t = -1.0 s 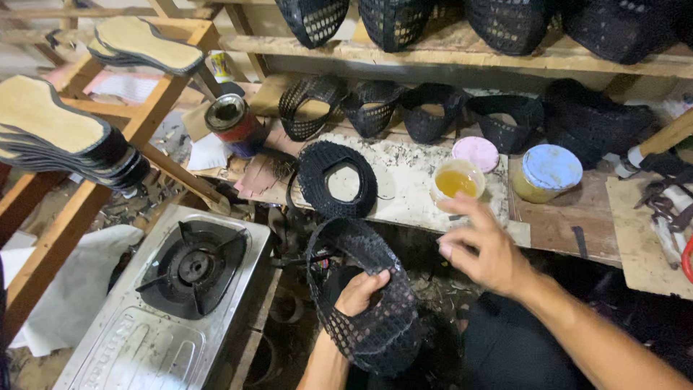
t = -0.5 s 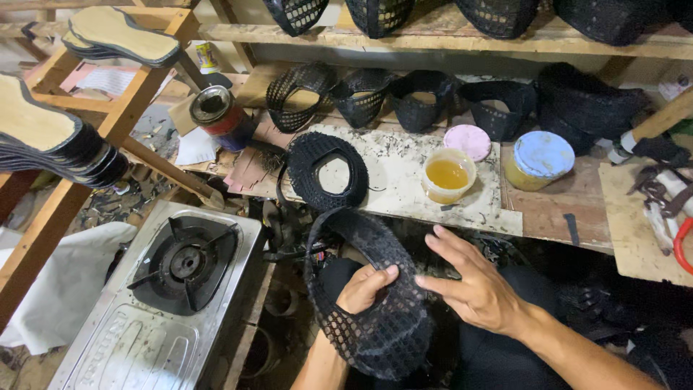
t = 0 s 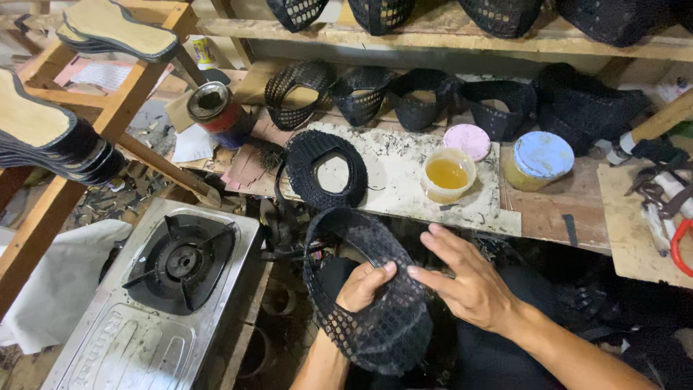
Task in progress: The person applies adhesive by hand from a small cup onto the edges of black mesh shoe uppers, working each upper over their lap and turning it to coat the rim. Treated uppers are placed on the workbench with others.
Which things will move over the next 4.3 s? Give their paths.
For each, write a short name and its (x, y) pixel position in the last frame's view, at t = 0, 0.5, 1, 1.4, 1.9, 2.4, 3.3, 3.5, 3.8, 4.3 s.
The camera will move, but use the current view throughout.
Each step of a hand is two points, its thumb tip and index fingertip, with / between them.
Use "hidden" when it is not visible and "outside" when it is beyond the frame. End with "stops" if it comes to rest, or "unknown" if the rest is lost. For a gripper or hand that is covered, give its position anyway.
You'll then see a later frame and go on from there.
black mesh shoe upper: (381, 301) (379, 307) (378, 312) (387, 320) (388, 322) (373, 313) (375, 322) (383, 327) (384, 337) (375, 322)
left hand: (389, 268)/(404, 275) (386, 277)/(394, 294) (380, 284)/(385, 300) (398, 296)/(409, 308) (392, 300)/(399, 312) (380, 284)/(393, 293) (381, 297)/(394, 285) (394, 305)/(407, 285) (400, 317)/(416, 298) (376, 285)/(387, 278)
right hand: (437, 281)/(413, 270) (420, 288)/(406, 242) (437, 200)/(446, 187) (442, 294)/(413, 279) (445, 290)/(422, 282) (441, 285)/(424, 271) (444, 243)/(438, 236) (438, 287)/(412, 269) (441, 287)/(414, 274) (447, 222)/(441, 202)

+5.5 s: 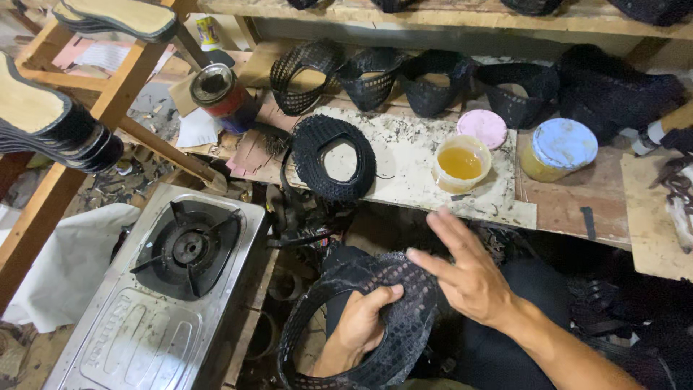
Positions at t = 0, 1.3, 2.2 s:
black mesh shoe upper: (394, 317) (397, 299) (360, 308)
left hand: (396, 291)/(406, 276) (384, 271)/(396, 258) (350, 282)/(359, 267)
right hand: (439, 263)/(413, 250) (439, 273)/(424, 252) (408, 294)/(385, 273)

